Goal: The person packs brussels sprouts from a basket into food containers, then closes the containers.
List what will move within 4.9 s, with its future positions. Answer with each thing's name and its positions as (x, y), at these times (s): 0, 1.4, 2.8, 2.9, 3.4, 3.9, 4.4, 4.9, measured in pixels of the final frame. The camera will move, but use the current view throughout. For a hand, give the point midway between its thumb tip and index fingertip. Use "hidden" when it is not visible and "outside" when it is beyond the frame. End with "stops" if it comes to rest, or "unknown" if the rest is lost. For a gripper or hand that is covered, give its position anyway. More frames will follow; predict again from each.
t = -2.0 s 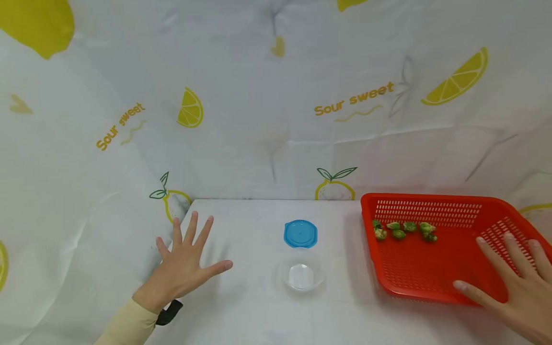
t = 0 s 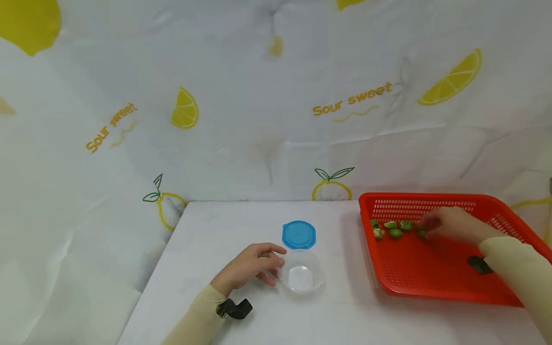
dark green brussels sprout: (423, 234) (423, 232) (326, 232) (318, 236) (295, 258) (290, 264) (291, 264) (290, 270)
right hand: (431, 234) (432, 236) (331, 236) (324, 241) (301, 262) (295, 267) stops

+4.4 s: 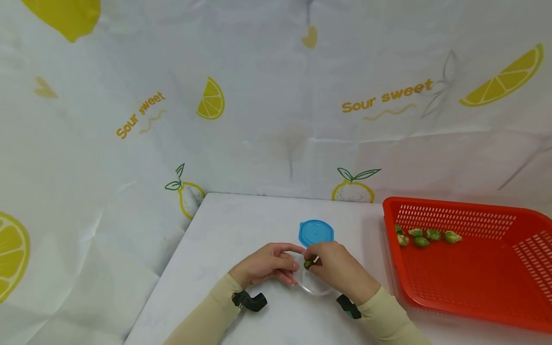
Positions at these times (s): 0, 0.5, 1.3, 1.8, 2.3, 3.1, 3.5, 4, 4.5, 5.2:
dark green brussels sprout: (308, 265) (307, 270) (307, 276) stops
round green brussels sprout: (421, 241) (421, 241) (421, 241) (421, 241) (421, 241) (419, 241) (418, 241) (425, 240) (424, 238) (354, 242)
right hand: (313, 269) (314, 267) (344, 261) (428, 242) (431, 243) (425, 245) (425, 244) (434, 245) (433, 243) (362, 248)

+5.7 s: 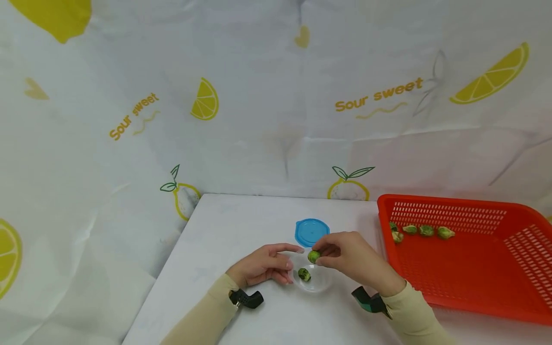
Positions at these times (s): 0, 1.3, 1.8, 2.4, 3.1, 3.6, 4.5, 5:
round green brussels sprout: (314, 256) (303, 273) (313, 284) stops
right hand: (321, 260) (309, 280) (309, 279) (329, 264) (437, 233) (451, 233) (455, 235) (456, 237)

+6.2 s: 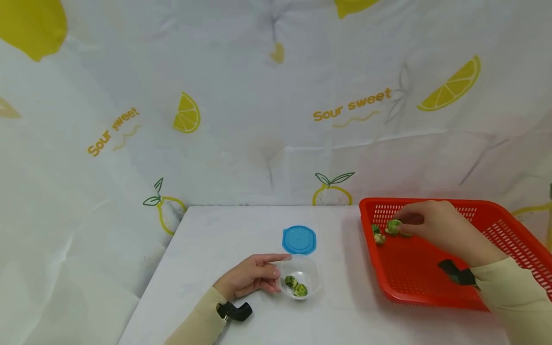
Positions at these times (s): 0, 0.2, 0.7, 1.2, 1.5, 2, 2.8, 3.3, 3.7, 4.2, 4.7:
light green brussels sprout: (394, 226) (369, 224) (311, 249) (297, 262) (296, 265) (294, 267) (297, 272) stops
right hand: (401, 228) (375, 228) (318, 251) (302, 265) (301, 270) (298, 271) (345, 246) (412, 225) (415, 229) stops

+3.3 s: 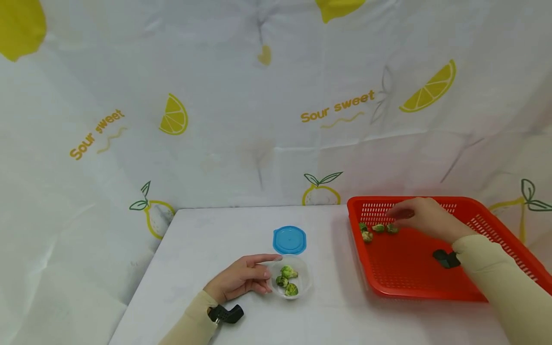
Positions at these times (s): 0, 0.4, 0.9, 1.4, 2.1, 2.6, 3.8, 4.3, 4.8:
leafy green brussels sprout: (392, 228) (392, 228) (392, 228) (393, 229) (395, 228) (402, 228) (302, 247) (292, 263) (294, 267)
right hand: (397, 222) (400, 226) (404, 230) (401, 230) (404, 229) (410, 232) (309, 249) (299, 265) (301, 270)

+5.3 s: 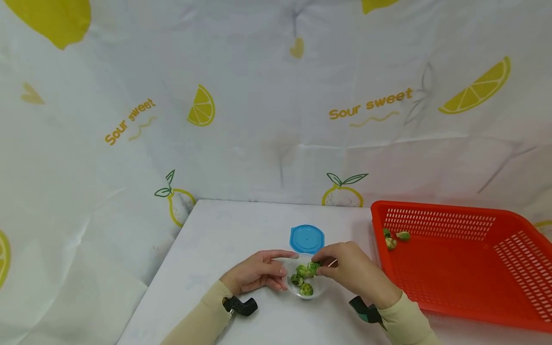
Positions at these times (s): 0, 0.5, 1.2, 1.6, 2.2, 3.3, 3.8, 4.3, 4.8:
right hand: (320, 272) (320, 274) (319, 273) (332, 262) (403, 234) (415, 237) (415, 238) (413, 238) (420, 239)

